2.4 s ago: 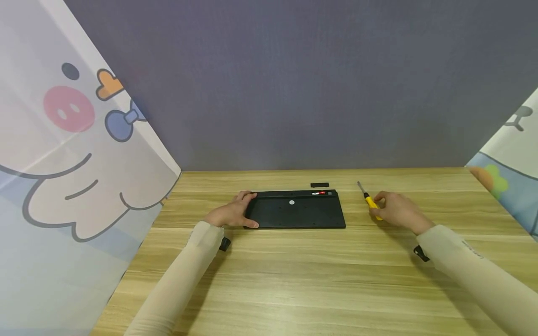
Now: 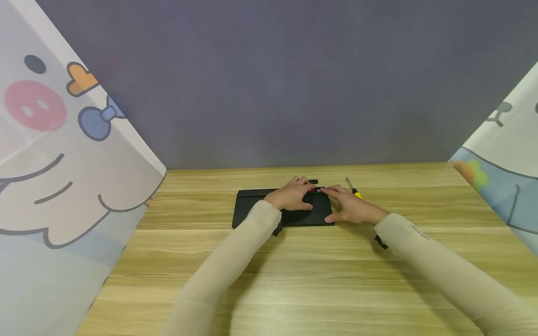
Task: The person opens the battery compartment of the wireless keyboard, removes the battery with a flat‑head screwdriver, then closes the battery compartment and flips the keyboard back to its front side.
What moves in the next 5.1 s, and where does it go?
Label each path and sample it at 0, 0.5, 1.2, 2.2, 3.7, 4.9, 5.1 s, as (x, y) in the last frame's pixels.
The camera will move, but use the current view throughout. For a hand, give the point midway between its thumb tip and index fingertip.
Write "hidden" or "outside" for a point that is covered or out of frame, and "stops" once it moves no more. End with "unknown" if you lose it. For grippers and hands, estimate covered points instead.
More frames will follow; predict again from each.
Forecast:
small red and black battery: (310, 189) (311, 190) (312, 189) (313, 188) (238, 180) (240, 183) (240, 184)
left hand: (316, 199) (316, 197) (315, 197) (317, 192) (238, 177) (238, 186) (240, 186)

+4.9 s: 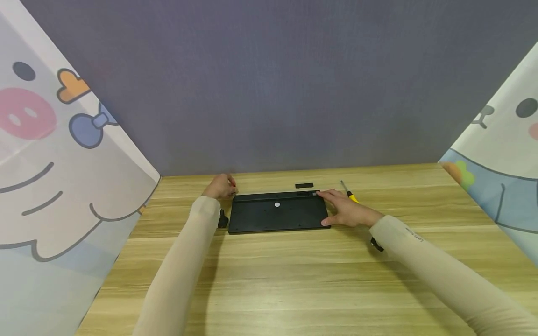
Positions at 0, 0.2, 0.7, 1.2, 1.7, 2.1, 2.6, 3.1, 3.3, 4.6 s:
left hand: (233, 190) (235, 190) (233, 188) (235, 202) (237, 216) stops

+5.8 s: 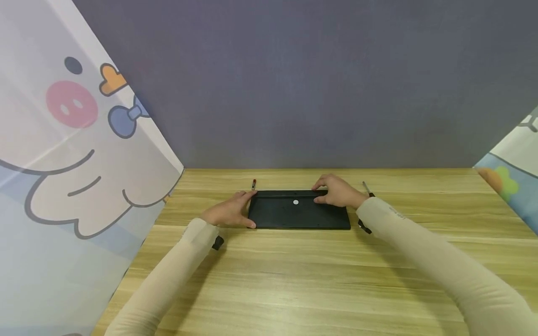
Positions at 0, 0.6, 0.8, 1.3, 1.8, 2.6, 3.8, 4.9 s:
black wireless keyboard: (298, 209) (298, 209) (298, 209) (297, 207) (293, 197) (280, 182) (316, 183) (314, 207)
left hand: (254, 210) (248, 214) (247, 214) (246, 215) (255, 208) (272, 202) (289, 206) (282, 213)
right hand: (314, 198) (274, 210) (268, 213) (268, 211) (268, 187) (276, 164) (333, 159) (352, 210)

